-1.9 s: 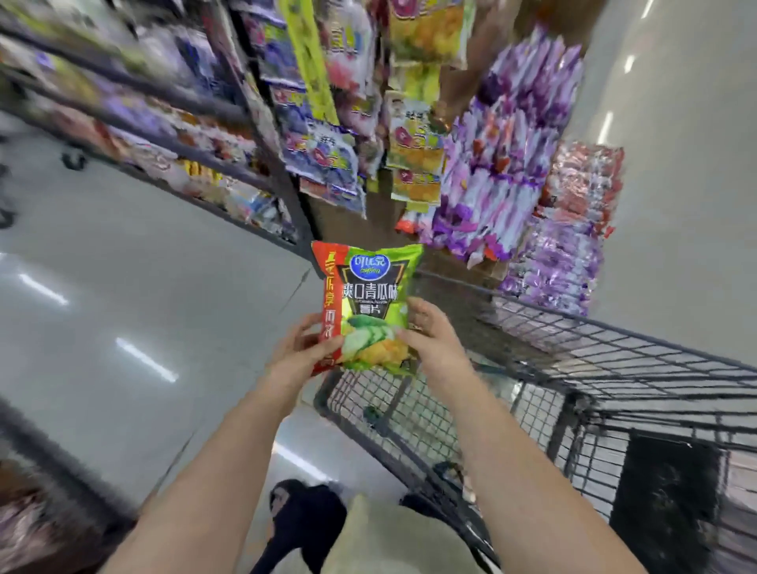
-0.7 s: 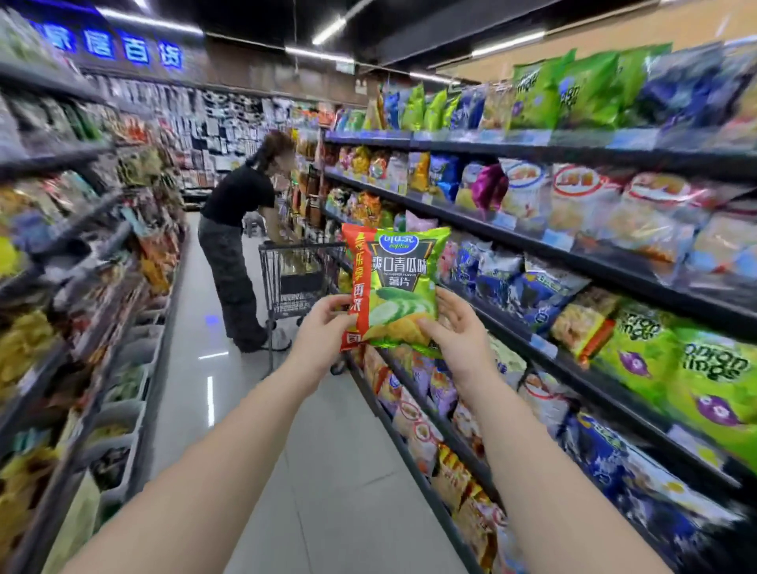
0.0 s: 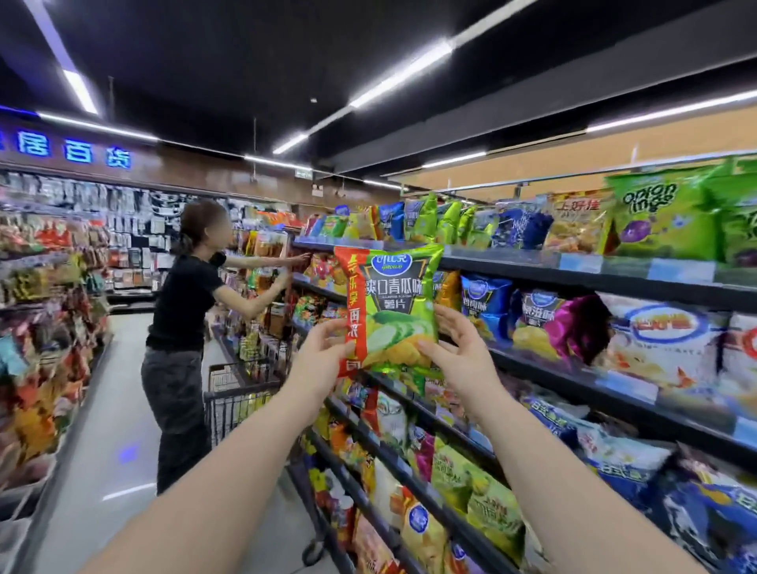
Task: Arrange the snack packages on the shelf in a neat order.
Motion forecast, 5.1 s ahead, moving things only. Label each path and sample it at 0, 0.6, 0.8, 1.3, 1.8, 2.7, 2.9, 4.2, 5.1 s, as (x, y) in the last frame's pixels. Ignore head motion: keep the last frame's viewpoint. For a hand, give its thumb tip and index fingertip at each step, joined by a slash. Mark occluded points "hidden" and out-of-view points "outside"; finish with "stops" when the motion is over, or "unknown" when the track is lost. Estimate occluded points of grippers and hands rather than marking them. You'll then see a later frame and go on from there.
green cucumber chip bag: (389, 308) (425, 244) (439, 217) (465, 217) (469, 227) stops
green onion rings bag: (660, 214) (660, 214) (660, 214) (660, 214) (660, 214) (660, 214) (660, 214) (660, 214) (643, 218)
left hand: (351, 340)/(351, 324) (396, 261)/(398, 252) (418, 228)/(415, 221) (446, 230)/(444, 214) (454, 236)/(459, 222) (491, 238)/(501, 221) (497, 238)/(506, 222) (547, 243)/(559, 214) (586, 225)/(605, 203)
right hand: (417, 339)/(432, 308) (427, 257)/(442, 239) (443, 233)/(456, 215) (465, 232)/(477, 216) (468, 235)/(485, 226) (501, 238)/(517, 223) (509, 237)/(521, 222) (543, 254)/(566, 225) (630, 237)/(633, 217)

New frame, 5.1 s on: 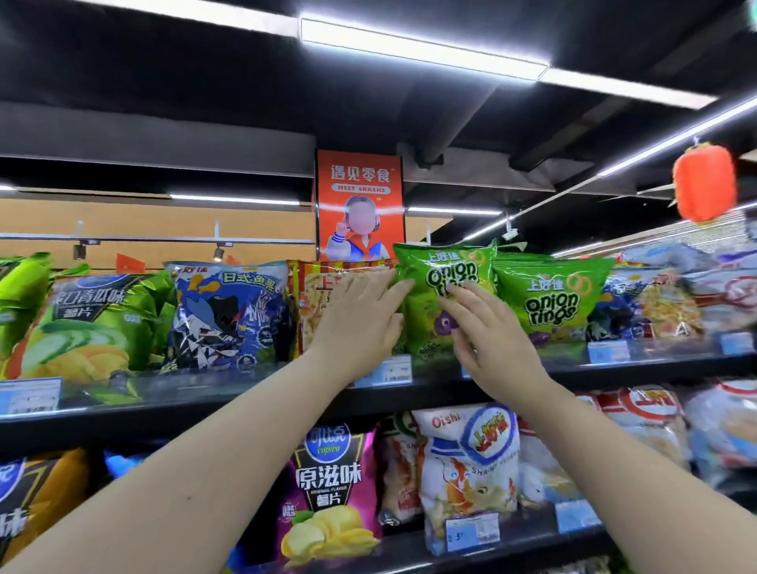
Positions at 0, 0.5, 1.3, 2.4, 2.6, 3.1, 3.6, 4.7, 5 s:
magenta original flavor chip bag: (328, 491) (328, 491) (328, 491) (328, 491) (328, 491) (339, 479) (329, 479) (336, 479) (336, 479)
blue chicken chip bag: (186, 506) (186, 506) (186, 506) (186, 506) (186, 506) (186, 506) (186, 506) (200, 494) (200, 496)
left hand: (399, 313)/(405, 281) (458, 325)/(439, 273) (539, 318)/(527, 263) (519, 397)/(511, 364) (488, 464)/(486, 426) (388, 524)/(379, 477) (318, 519)/(306, 462) (154, 513)/(136, 484) (144, 523)/(119, 492)
right hand: (456, 329)/(442, 301) (459, 332)/(456, 291) (540, 308)/(542, 263) (557, 412)/(543, 377) (526, 467)/(514, 431) (438, 541)/(417, 496) (359, 521)/(348, 467) (204, 519)/(249, 459) (213, 529)/(244, 469)

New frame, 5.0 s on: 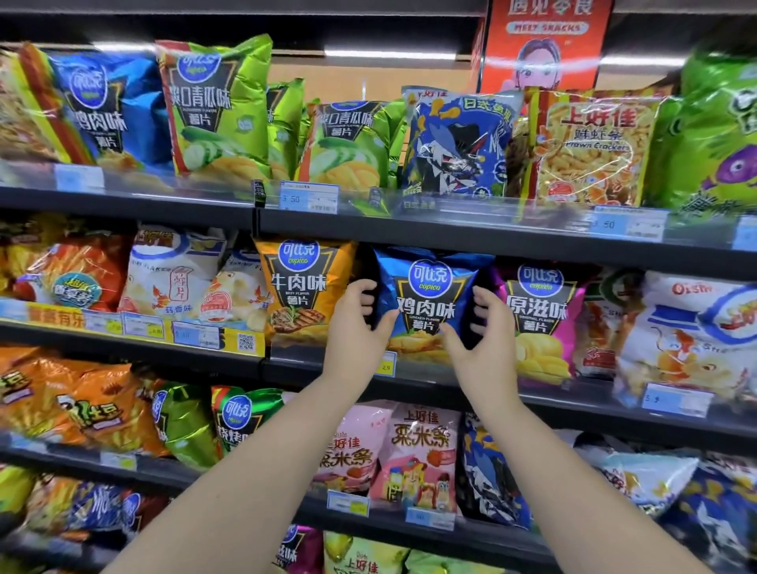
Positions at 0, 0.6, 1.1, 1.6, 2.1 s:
orange beef chip bag: (303, 290) (311, 291) (320, 292) (319, 292) (314, 289)
left hand: (394, 308)/(375, 283) (293, 306)/(269, 272) (291, 284)/(276, 257) (288, 294)/(269, 265) (292, 327)/(297, 298)
right hand: (444, 325)/(470, 289) (330, 325)/(341, 281) (315, 303)/(341, 268) (314, 313)/(344, 279) (327, 336)/(329, 294)

